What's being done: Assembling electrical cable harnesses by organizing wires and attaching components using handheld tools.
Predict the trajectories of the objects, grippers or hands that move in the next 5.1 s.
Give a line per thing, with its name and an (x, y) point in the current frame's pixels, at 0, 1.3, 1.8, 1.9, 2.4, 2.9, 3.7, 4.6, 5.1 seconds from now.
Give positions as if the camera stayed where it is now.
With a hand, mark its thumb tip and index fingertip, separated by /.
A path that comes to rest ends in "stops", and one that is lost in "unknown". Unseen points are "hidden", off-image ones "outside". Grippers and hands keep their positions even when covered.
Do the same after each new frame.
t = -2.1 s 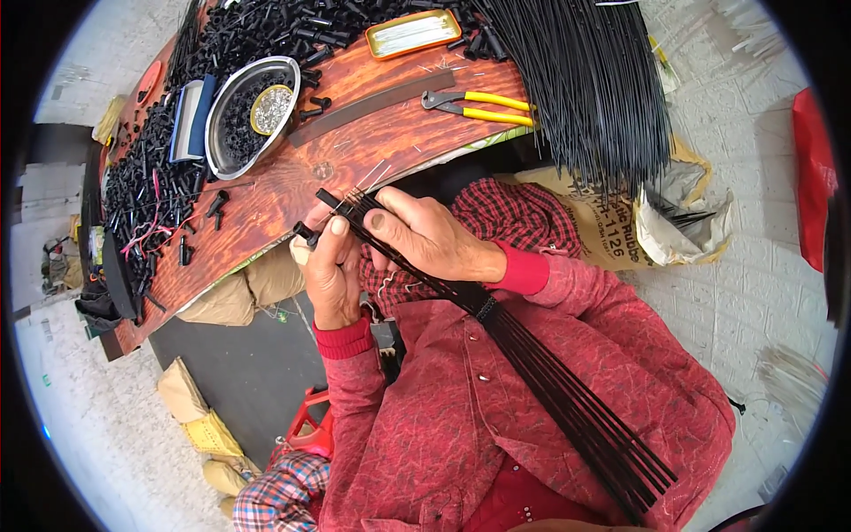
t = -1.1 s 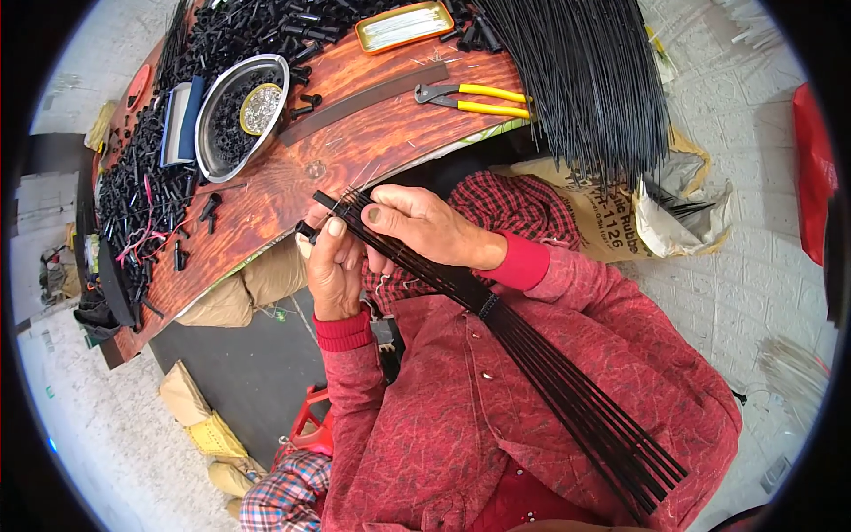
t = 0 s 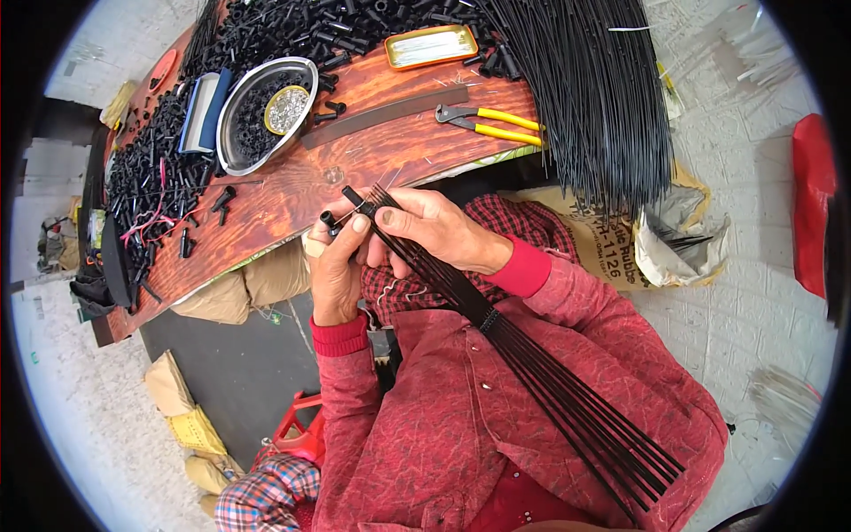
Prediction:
black plastic end cap: (330, 221) (309, 225) (316, 235) (320, 235) (321, 213) (320, 211) (307, 198) (306, 204) (309, 207)
left hand: (357, 219)/(357, 197) (332, 216)/(334, 226) (339, 213)/(336, 224) (340, 211)/(336, 220) (348, 206)/(349, 218) (335, 205)/(345, 205) (299, 207)/(301, 167) (314, 215)/(305, 176) (317, 215)/(305, 176)
right hand: (382, 212)/(352, 214) (370, 216)/(360, 232) (371, 219)/(365, 233) (371, 220)/(365, 232) (378, 215)/(367, 225) (377, 213)/(371, 231) (363, 232)/(359, 247) stops

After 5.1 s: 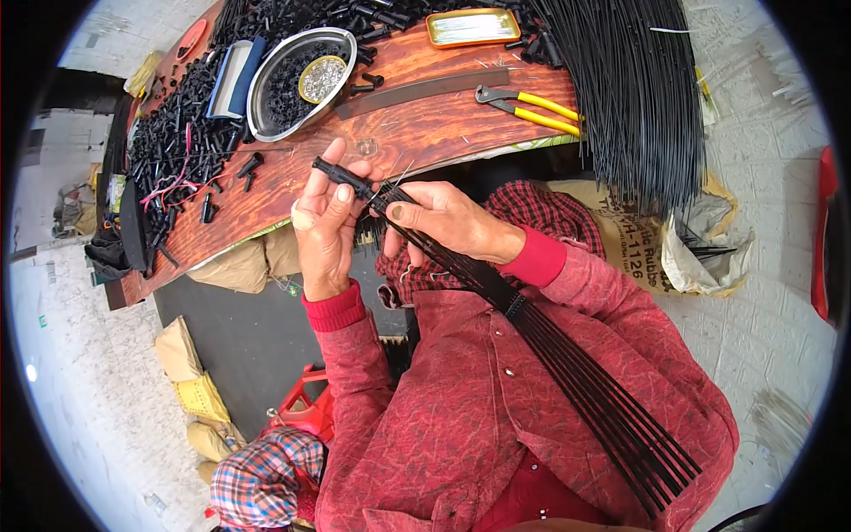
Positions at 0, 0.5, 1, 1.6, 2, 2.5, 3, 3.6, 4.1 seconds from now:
bundle of thin black rods on a shaft: (515, 307) (515, 307) (515, 307) (515, 305) (517, 305) (518, 307) (518, 305) (414, 170) (345, 161)
black plastic end cap: (340, 176) (345, 177) (346, 179) (347, 182) (347, 183) (344, 187) (343, 190) (377, 53) (323, 88)
left hand: (350, 183)/(338, 145) (358, 186)/(343, 148) (358, 191)/(345, 149) (356, 196)/(347, 156) (362, 205)/(342, 164) (371, 217)/(336, 167) (366, 220)/(349, 169) (406, 210)/(328, 141) (327, 118)/(316, 97)
right hand: (390, 207)/(386, 224) (390, 207)/(387, 226) (391, 208)/(387, 229) (391, 208)/(389, 227) (392, 208)/(390, 230) (392, 212)/(386, 232) (393, 212)/(380, 229) (392, 81)/(383, 87) (343, 123)/(351, 92)

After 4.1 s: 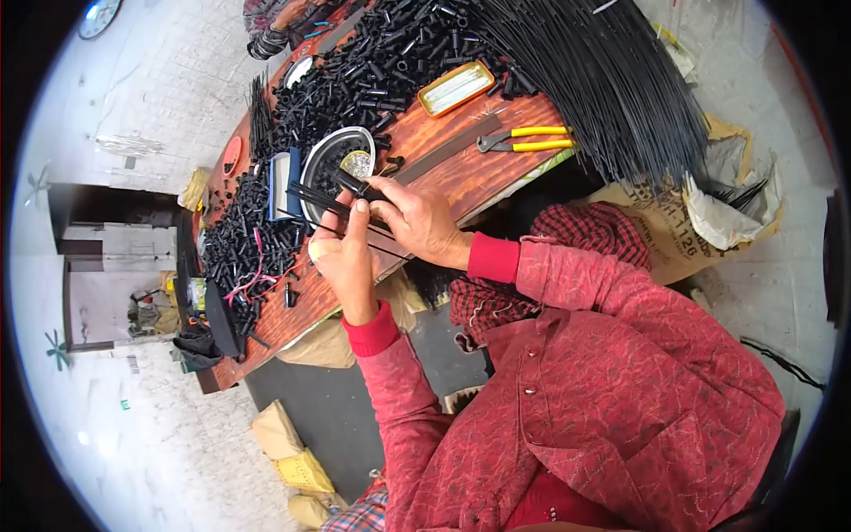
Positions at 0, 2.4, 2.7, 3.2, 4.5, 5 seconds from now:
bundle of thin black rods on a shaft: (386, 233) (409, 244) (409, 245) (408, 252) (413, 243) (430, 246)
black plastic end cap: (351, 182) (336, 197) (339, 197) (343, 205) stops
left hand: (361, 204)/(349, 190) (364, 217)/(346, 207) (365, 219)/(347, 210) (364, 228)/(350, 206) (370, 224)/(355, 201) (374, 240)/(368, 201)
right hand: (375, 205)/(373, 179) (390, 218)/(409, 212) (393, 223)/(406, 217) (390, 229)/(412, 226) (386, 224)/(414, 223) (393, 238)/(412, 229)

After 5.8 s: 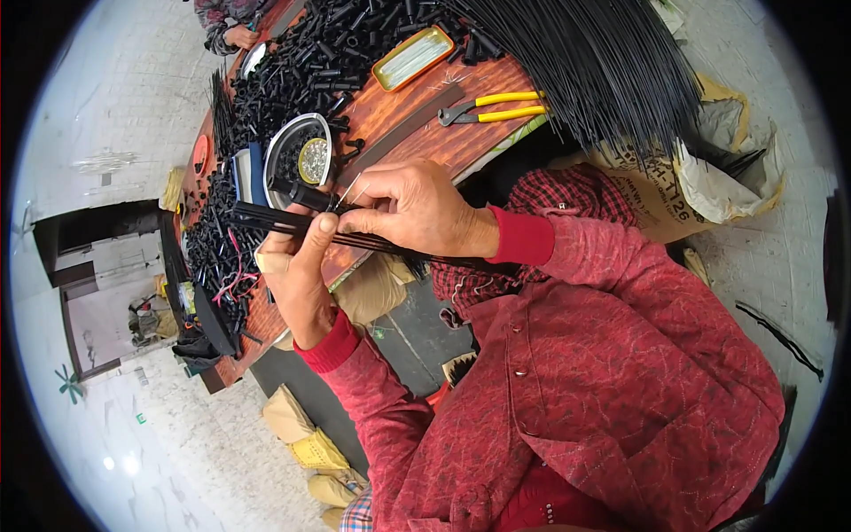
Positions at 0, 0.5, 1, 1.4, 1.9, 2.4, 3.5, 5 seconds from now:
left hand: (324, 215)/(312, 195) (323, 215)/(308, 190) (324, 209)/(311, 187) (327, 205)/(313, 183) (330, 215)/(312, 189) (322, 228)/(313, 199) (324, 202)/(314, 175) (335, 207)/(312, 189)
right hand: (351, 221)/(367, 206) (352, 219)/(370, 212) (351, 214)/(372, 211) (354, 209)/(376, 209) (355, 215)/(375, 213) (352, 226)/(376, 224) (348, 200)/(366, 200) (350, 199)/(369, 203)

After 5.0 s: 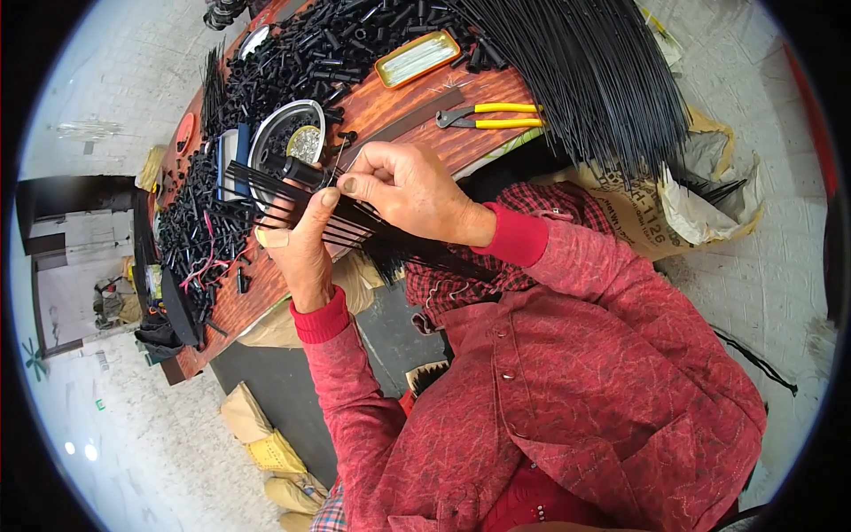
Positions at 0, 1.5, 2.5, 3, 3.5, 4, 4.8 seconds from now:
black plastic end cap: (300, 172) (299, 212) (310, 168) (301, 173) (298, 166) (301, 172) (306, 164)
left hand: (329, 190)/(307, 170) (329, 234)/(326, 208) (331, 196)/(305, 169) (325, 193)/(314, 167) stops
right hand: (346, 183)/(364, 190) (353, 227)/(370, 228) (350, 196)/(369, 193) (348, 198)/(367, 191) (347, 194)/(358, 189) (345, 183)/(360, 192) (354, 195)/(370, 198)

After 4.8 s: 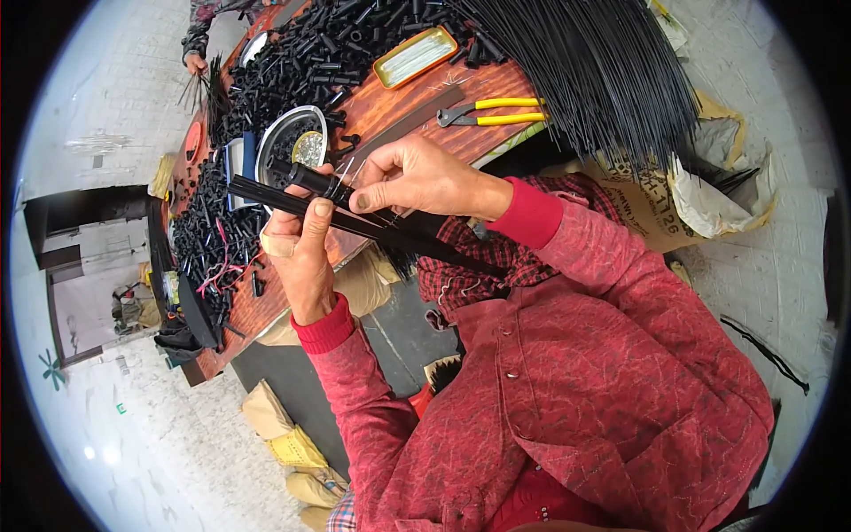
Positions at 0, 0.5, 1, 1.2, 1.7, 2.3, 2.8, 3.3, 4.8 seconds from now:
bundle of thin black rods on a shaft: (371, 227) (369, 226) (368, 234) (370, 234) (365, 237) (361, 249) (362, 248) (361, 240) (345, 245)
black plastic end cap: (304, 177) (305, 175) (294, 190) (296, 191) (269, 193) (282, 213) (275, 204) (292, 192) (271, 212)
left hand: (324, 199)/(312, 172) (322, 196)/(313, 168) (325, 208)/(311, 178) (327, 210)/(313, 179) (308, 217)/(294, 175) (313, 229)/(300, 196) (308, 222)/(287, 194) (325, 209)/(305, 178) (304, 226)/(277, 190)
right hand: (354, 204)/(371, 205) (347, 198)/(364, 195) (340, 212)/(353, 199) (340, 207)/(355, 199) (329, 223)/(343, 209) (329, 231)/(342, 215) (328, 227)/(342, 211) (335, 216)/(359, 199) (346, 237)/(348, 213)

